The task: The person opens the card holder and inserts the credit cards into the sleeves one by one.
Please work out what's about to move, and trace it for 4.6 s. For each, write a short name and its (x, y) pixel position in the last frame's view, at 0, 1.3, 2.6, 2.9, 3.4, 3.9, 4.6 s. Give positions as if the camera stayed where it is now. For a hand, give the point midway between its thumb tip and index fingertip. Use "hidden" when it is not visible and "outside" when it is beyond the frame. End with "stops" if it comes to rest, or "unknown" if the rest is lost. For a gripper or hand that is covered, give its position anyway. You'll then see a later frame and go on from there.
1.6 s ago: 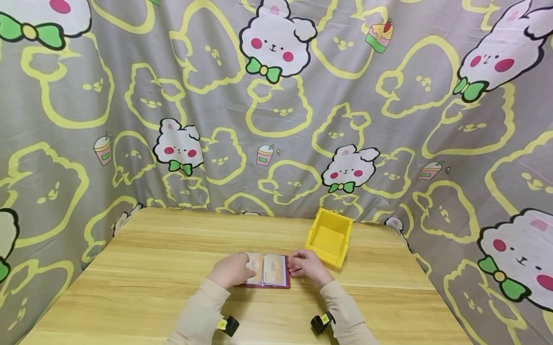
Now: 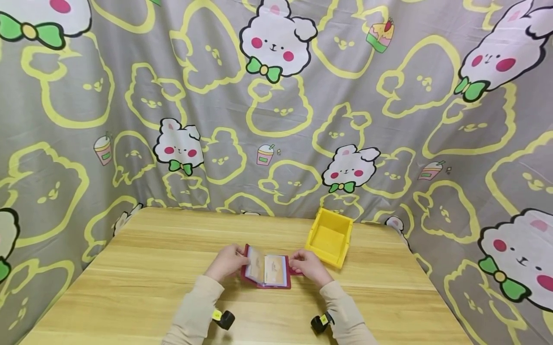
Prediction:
dark red card holder: (266, 270) (277, 270) stops
left hand: (247, 262) (282, 286) (274, 287) stops

